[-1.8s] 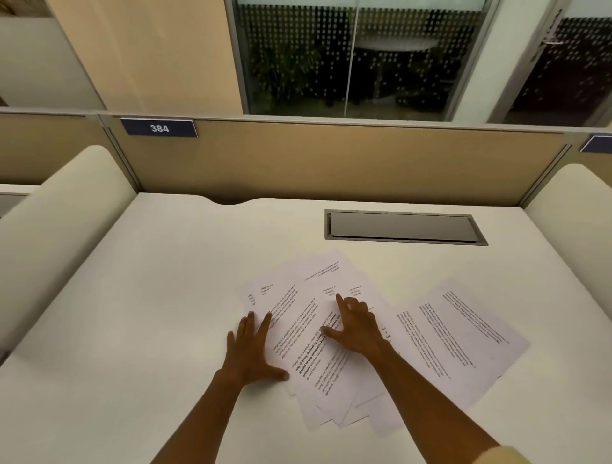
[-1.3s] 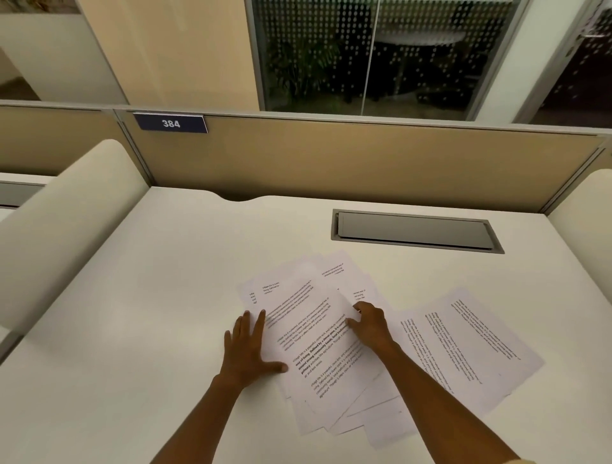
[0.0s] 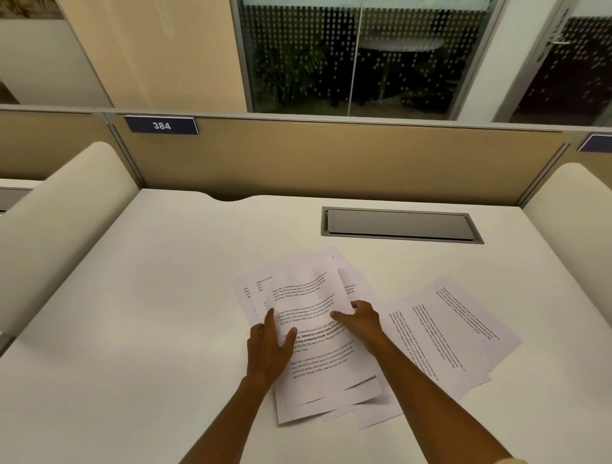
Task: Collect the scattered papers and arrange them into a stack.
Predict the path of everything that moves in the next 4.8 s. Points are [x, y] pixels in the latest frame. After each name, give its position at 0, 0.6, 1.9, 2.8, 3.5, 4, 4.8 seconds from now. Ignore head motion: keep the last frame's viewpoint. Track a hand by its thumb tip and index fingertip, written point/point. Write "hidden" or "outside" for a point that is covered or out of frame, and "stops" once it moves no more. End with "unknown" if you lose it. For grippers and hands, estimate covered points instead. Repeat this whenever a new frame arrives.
stack of printed white papers: [313, 335] [349, 297] [379, 335] [334, 331] [359, 319] [395, 350] [405, 361]
left hand: [294, 330]/[271, 310] [315, 298]/[293, 286] [350, 332]/[337, 323] [313, 320]/[304, 317] [333, 300]/[320, 301] [361, 322]/[353, 304] [382, 347]/[375, 323]
right hand: [332, 312]/[344, 308] [373, 291]/[379, 284] [402, 331]/[407, 320] [342, 320]/[356, 302] [382, 315]/[384, 308] [423, 361]/[428, 352] [401, 380]/[416, 375]

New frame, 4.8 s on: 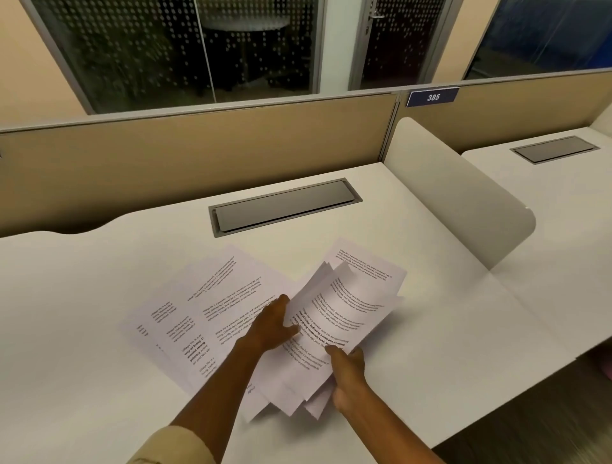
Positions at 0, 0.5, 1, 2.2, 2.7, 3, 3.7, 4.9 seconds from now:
stack of printed white papers: [323, 330] [322, 332] [301, 326] [245, 332] [261, 326] [292, 316] [319, 319] [328, 323]
left hand: [301, 326]/[290, 306] [298, 320]/[290, 302] [267, 323]/[260, 322] [212, 342]/[212, 347] [226, 333]/[205, 329] [262, 305]/[260, 299] [295, 300]/[281, 289] [305, 296]/[300, 290]
right hand: [323, 349]/[335, 338] [330, 340]/[345, 329] [326, 322]/[337, 312] [264, 317]/[269, 314] [280, 309]/[292, 289] [316, 314]/[322, 307] [337, 319]/[343, 312] [354, 325]/[367, 318]

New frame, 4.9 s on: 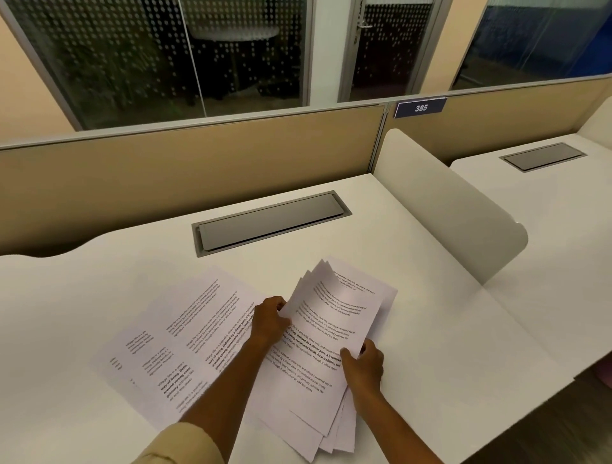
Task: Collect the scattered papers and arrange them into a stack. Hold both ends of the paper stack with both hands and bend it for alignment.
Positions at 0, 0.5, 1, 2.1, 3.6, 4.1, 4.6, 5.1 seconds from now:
stack of printed white papers: [316, 349] [338, 347] [336, 345] [303, 330] [214, 376] [197, 386] [196, 371] [213, 300]
left hand: [291, 321]/[286, 314] [317, 313]/[308, 304] [324, 311]/[305, 296] [279, 314]/[275, 305] [158, 366]/[130, 378] [142, 382]/[119, 387] [147, 365]/[136, 358] [167, 290]/[159, 279]
right hand: [343, 352]/[357, 342] [361, 344]/[377, 335] [366, 332]/[378, 326] [329, 314]/[355, 300] [229, 320]/[235, 312] [215, 334]/[222, 319] [220, 334]/[232, 313] [246, 270]/[254, 257]

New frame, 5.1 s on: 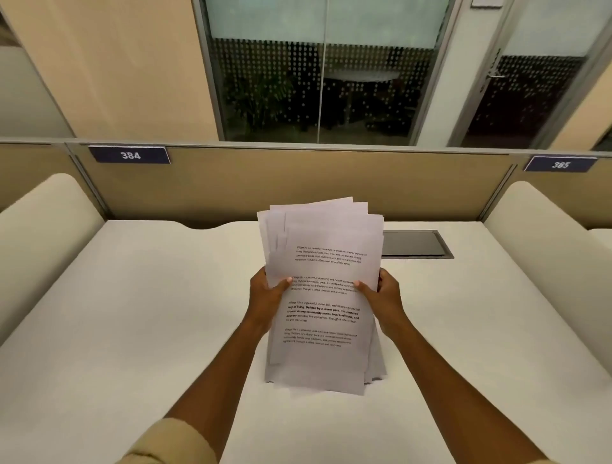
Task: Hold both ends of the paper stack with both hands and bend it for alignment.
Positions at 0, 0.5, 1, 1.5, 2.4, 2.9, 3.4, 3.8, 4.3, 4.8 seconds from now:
stack of printed white papers: [322, 297] [344, 261] [340, 269] [339, 289] [340, 290] [336, 289] [339, 292] [339, 293] [339, 290] [340, 287]
left hand: [292, 276]/[287, 266] [311, 251]/[305, 241] [310, 261]/[300, 248] [315, 269]/[298, 256] [323, 254]/[303, 242] [294, 236]/[302, 260] [291, 232]/[298, 252] [291, 231]/[302, 254] [306, 234]/[307, 256] [317, 291]/[312, 284]
right hand: [355, 280]/[363, 270] [380, 260]/[392, 251] [377, 267]/[389, 253] [368, 273]/[379, 259] [367, 265]/[386, 251] [368, 257]/[376, 252] [393, 237]/[382, 267] [389, 234]/[381, 260] [377, 242]/[374, 253] [364, 293]/[372, 279]

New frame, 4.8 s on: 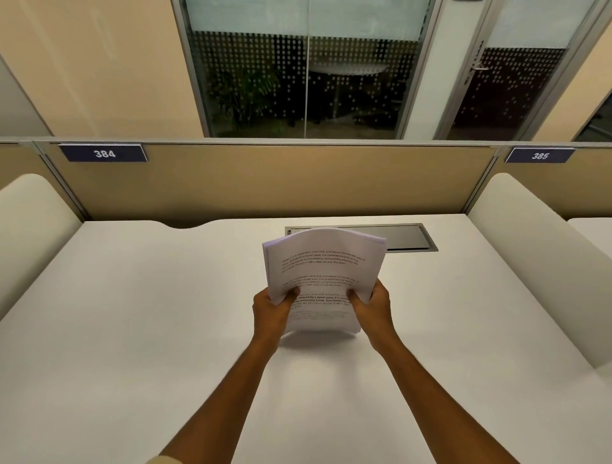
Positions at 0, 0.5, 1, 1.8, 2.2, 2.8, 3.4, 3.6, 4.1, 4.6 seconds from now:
left hand: [298, 289]/[294, 282] [293, 274]/[287, 271] [277, 231]/[286, 255] [291, 284]/[285, 275] [289, 289]/[285, 278] [286, 271]/[291, 265] [302, 264]/[310, 259] [310, 265]/[309, 259] [282, 286]/[281, 274] [263, 289]/[261, 280]
right hand: [346, 289]/[354, 275] [346, 281]/[359, 271] [373, 233]/[359, 257] [338, 282]/[353, 267] [341, 286]/[353, 272] [361, 275]/[381, 261] [367, 271]/[368, 259] [374, 268]/[373, 259] [380, 285]/[380, 276] [363, 285]/[370, 274]

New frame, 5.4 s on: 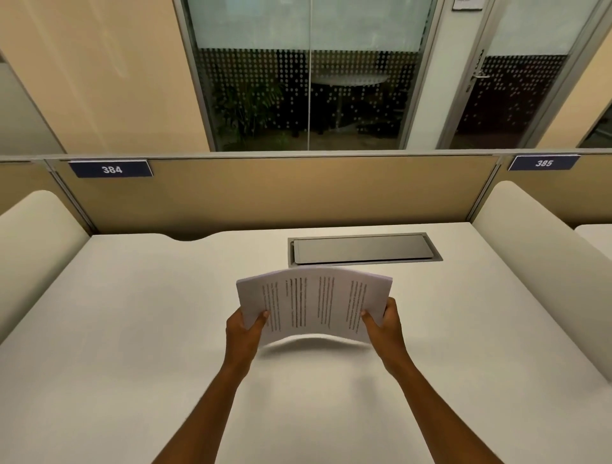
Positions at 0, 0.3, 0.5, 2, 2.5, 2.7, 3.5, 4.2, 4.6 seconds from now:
stack of printed white papers: [314, 303] [312, 313] [316, 310] [326, 291] [320, 297] [321, 299] [317, 295] [314, 291] [318, 313]
left hand: [265, 311]/[260, 300] [263, 321]/[260, 309] [264, 305]/[264, 296] [295, 279]/[296, 272] [288, 297]/[287, 289] [288, 310]/[285, 299] [284, 308]/[282, 296] [287, 273]/[295, 270] [302, 291]/[307, 286]
right hand: [363, 312]/[372, 299] [361, 322]/[368, 309] [362, 307]/[372, 293] [355, 282]/[355, 273] [347, 298]/[349, 288] [347, 303]/[348, 291] [345, 303]/[347, 291] [368, 310]/[374, 303] [364, 302]/[364, 296]

